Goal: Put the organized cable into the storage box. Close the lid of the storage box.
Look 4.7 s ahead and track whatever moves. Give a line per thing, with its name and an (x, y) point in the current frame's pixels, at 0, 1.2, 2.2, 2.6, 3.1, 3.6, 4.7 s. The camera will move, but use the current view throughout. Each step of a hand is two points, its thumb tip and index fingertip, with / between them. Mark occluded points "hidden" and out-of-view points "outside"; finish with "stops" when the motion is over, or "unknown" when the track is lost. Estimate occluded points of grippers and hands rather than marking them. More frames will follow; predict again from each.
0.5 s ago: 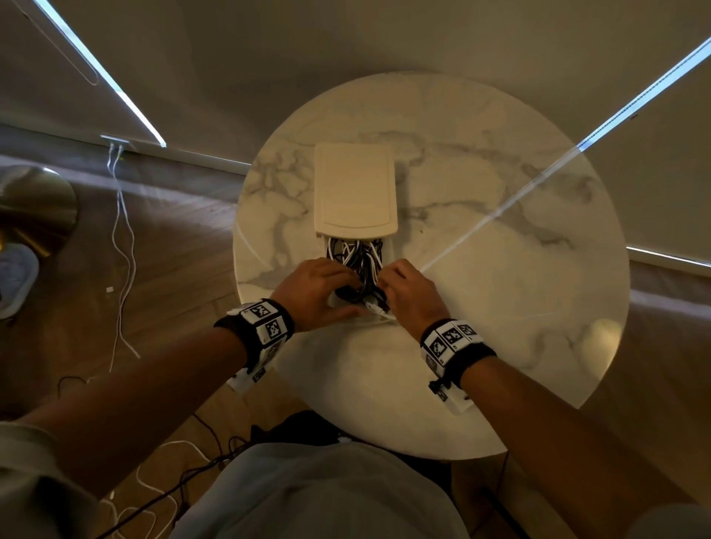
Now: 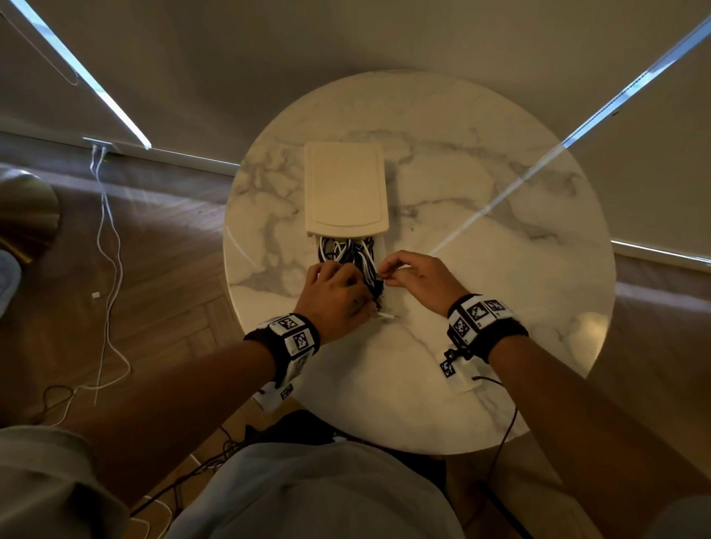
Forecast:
bundle of black and white cables: (351, 264) (347, 269) (347, 267) (347, 264) (346, 251) (354, 252) (358, 243)
clear plastic storage box drawer: (351, 284) (351, 284) (347, 282) (347, 278) (346, 263) (354, 263) (359, 248)
left hand: (373, 307)/(365, 297) (324, 291)/(337, 277) (327, 263)/(333, 254) (325, 208)/(314, 189) (326, 214)/(313, 192) (346, 254)/(319, 202) (347, 270)/(333, 218)
right hand: (398, 275)/(382, 273) (372, 288)/(366, 280) (343, 306)/(343, 283) (338, 321)/(346, 282) (340, 297)/(345, 259) (374, 284)/(375, 257) (372, 263)/(381, 242)

